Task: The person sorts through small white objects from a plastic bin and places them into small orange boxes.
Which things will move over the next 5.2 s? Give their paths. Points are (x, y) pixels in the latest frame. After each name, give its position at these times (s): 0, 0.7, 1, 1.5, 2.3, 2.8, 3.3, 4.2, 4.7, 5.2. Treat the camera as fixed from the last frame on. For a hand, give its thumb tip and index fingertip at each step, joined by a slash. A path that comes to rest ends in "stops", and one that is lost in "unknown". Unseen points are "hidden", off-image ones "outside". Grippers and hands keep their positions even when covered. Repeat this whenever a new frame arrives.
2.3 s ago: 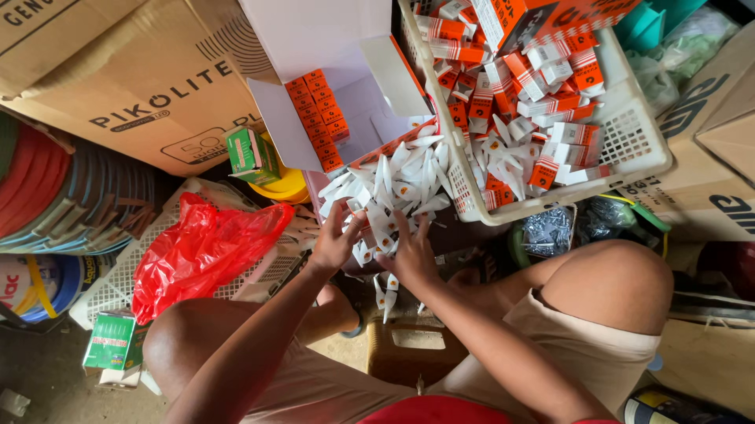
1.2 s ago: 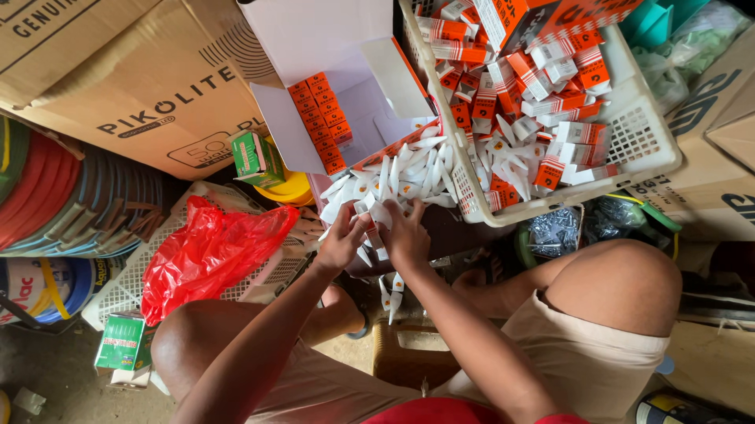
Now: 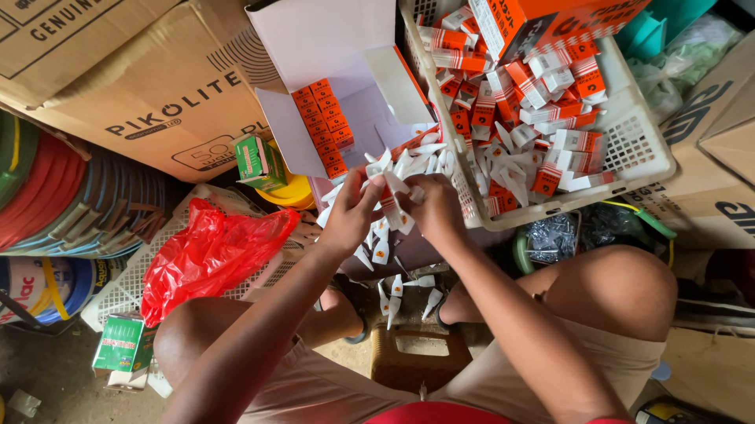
small orange and white box: (387, 200) (403, 204) (411, 205) (423, 208) (366, 207) (371, 211) (379, 217) (392, 220) stops
small white glue tube: (398, 185) (527, 132) hidden hidden hidden hidden hidden hidden hidden hidden
left hand: (381, 178)/(385, 171) (528, 130)/(508, 130) (539, 130)/(514, 120) (439, 219)/(423, 189) (372, 222)/(355, 193) (377, 225)/(366, 196) (381, 229)/(377, 199) (403, 233)/(390, 202) (396, 230)/(367, 192) (402, 230)/(389, 201)
right hand: (394, 195)/(407, 183) (532, 145)/(525, 146) (566, 121)/(556, 111) (499, 160)/(493, 138) (400, 250)/(404, 251) (398, 246)/(406, 248) (403, 228)/(398, 226) (405, 212)/(398, 201) (400, 229)/(393, 194) (401, 213)/(396, 199)

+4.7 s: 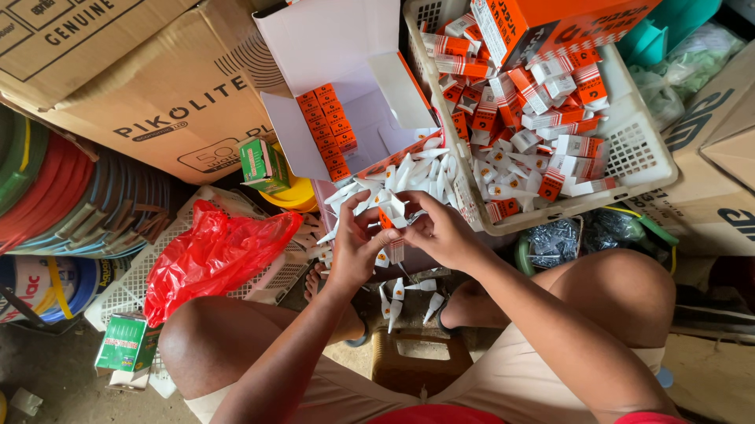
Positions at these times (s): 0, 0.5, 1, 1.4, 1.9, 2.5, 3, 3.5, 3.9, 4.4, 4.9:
small orange and white box: (392, 216) (391, 219) (387, 222) (384, 218) (368, 196) (349, 155) stops
left hand: (398, 232)/(369, 195) (403, 233)/(391, 204) (403, 231)/(390, 209) (398, 231)/(379, 205) (387, 218)/(359, 180) (329, 197)/(320, 184) (337, 240)/(325, 214) (339, 237)/(335, 222) (340, 237)/(335, 225) (379, 212)/(373, 197) (467, 169)/(470, 151)
right hand: (401, 231)/(395, 197) (403, 216)/(398, 202) (406, 214)/(392, 192) (395, 226)/(380, 192) (378, 201)/(365, 175) (360, 161)/(353, 150) (379, 194)/(376, 170) (396, 224)/(400, 208) (435, 205)/(437, 190) (521, 162)/(525, 154) (535, 139)/(536, 126)

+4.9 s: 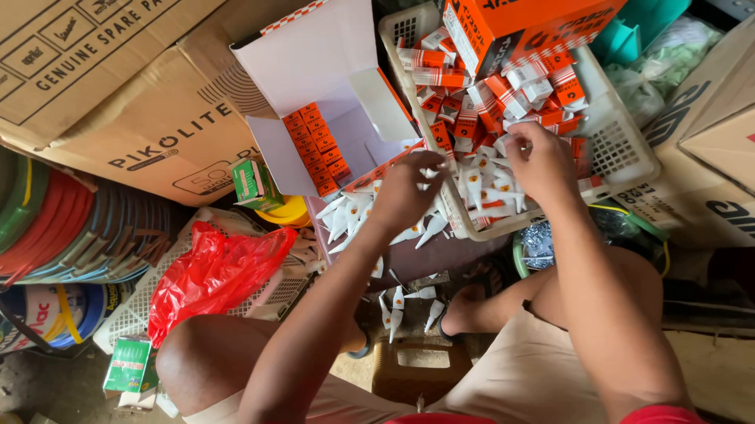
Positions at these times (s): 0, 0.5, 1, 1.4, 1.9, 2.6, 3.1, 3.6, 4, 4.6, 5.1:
left hand: (443, 178)/(445, 159) (346, 267)/(332, 267) (353, 264)/(335, 250) (358, 266)/(342, 250) (361, 268)/(347, 254) (474, 194)/(456, 161) (335, 253)/(333, 238) (342, 248)/(338, 238) (365, 218)/(360, 206) (398, 185)/(402, 171) (335, 235)/(319, 210)
right hand: (510, 144)/(511, 131) (388, 277)/(386, 266) (376, 263)/(377, 260) (379, 261)/(383, 240) (390, 239)/(401, 220) (507, 157)/(519, 149) (422, 251)/(418, 244) (413, 237)/(419, 240) (427, 208)/(423, 202) (468, 183)/(467, 167) (341, 232)/(332, 227)

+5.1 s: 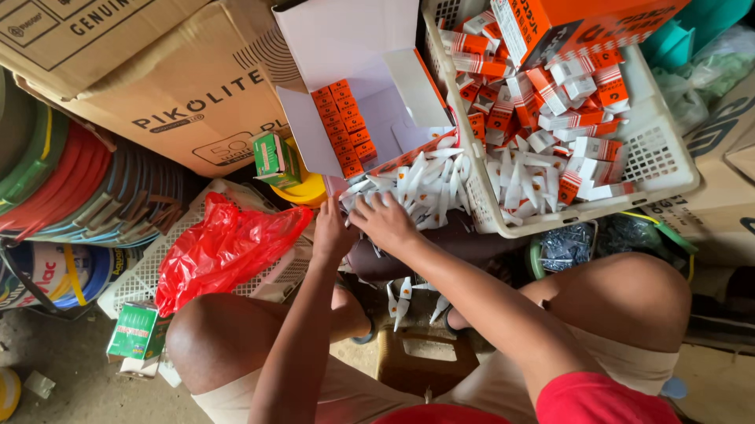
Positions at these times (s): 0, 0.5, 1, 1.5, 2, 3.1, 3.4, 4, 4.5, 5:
bunch of white glue tubes: (360, 193) (364, 192) (366, 195) (378, 191) (530, 158) hidden hidden hidden hidden hidden
left hand: (354, 219)/(339, 192) (373, 233)/(343, 194) (396, 243)/(349, 197) (400, 243)/(354, 199) (414, 239)/(367, 198) (414, 241)/(367, 199) (414, 240)/(367, 198) (415, 270)/(375, 203) (418, 250)/(374, 198) (413, 253)/(360, 206)
right hand: (362, 216)/(353, 210) (364, 215)/(360, 206) (369, 212)/(369, 210) (401, 201)/(392, 194) (534, 171)/(545, 165) (537, 196)/(547, 196) (532, 193)/(551, 191) (423, 244)/(431, 234) (423, 258)/(430, 252) (392, 197)/(359, 193)

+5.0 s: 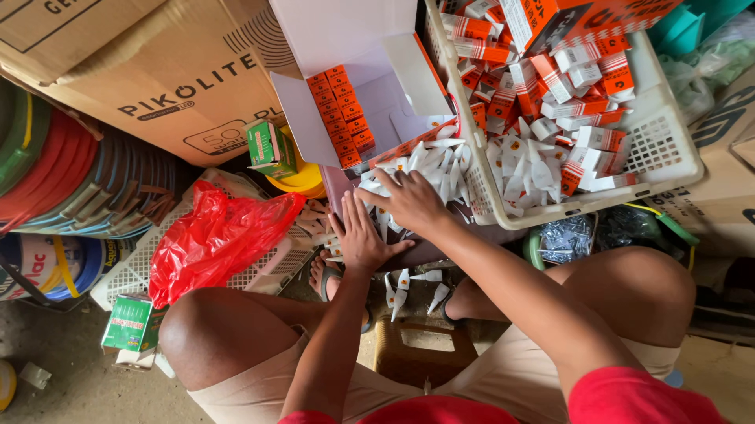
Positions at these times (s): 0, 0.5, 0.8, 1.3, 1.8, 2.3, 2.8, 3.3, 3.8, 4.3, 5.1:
bunch of white glue tubes: (375, 179) (374, 176) (479, 134) hidden hidden hidden hidden hidden hidden hidden hidden
small white glue tube: hidden hidden hidden hidden hidden (418, 160) (483, 121) (526, 128) hidden hidden hidden
left hand: (411, 244)/(356, 196) (412, 243)/(358, 192) (413, 242)/(361, 190) (412, 241)/(363, 189) (411, 241)/(364, 189) (412, 241)/(365, 188) (408, 235)/(365, 188) (382, 209)/(370, 209) (399, 228)/(386, 234) (397, 225)/(385, 224) (381, 192)/(377, 195)
right hand: (389, 187)/(355, 183) (389, 174)/(381, 169) (495, 137)/(494, 120) (433, 176)/(429, 154) (407, 173)/(430, 158) (424, 166)/(424, 165) (497, 120)/(495, 110) (522, 147)/(527, 141) (460, 234)/(468, 240) (458, 222)/(465, 228) (444, 225)/(457, 230)

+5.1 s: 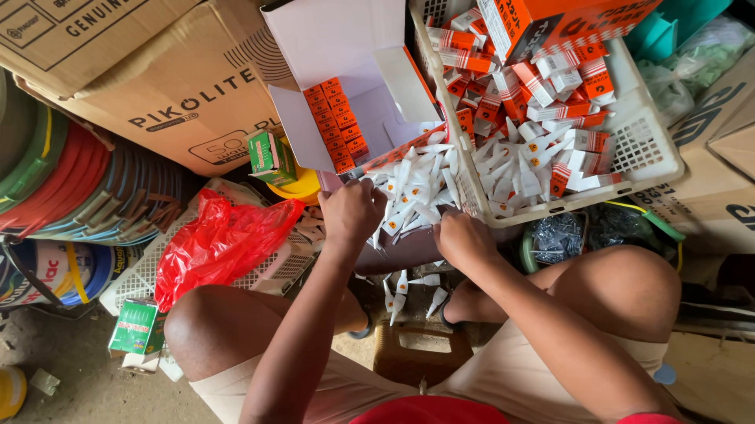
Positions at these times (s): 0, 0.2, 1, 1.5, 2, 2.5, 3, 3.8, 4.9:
bunch of white glue tubes: hidden hidden hidden (394, 184) (394, 185) (396, 181) (397, 175) (395, 175) (519, 151)
left hand: (374, 195)/(370, 198) (376, 180)/(371, 186) (393, 199)/(385, 201) (399, 216)/(375, 190) (408, 210)/(384, 186) (400, 201)/(386, 193) (404, 195)/(389, 188) (403, 194)/(389, 183) (518, 168)/(504, 160)
right hand: (436, 226)/(449, 231) (449, 212)/(458, 213) (475, 177)/(479, 159) (407, 198)/(417, 167) (415, 187)/(417, 159) (420, 177)/(416, 163) (413, 174)/(417, 164) (417, 162)/(413, 164) (532, 163)/(529, 166)

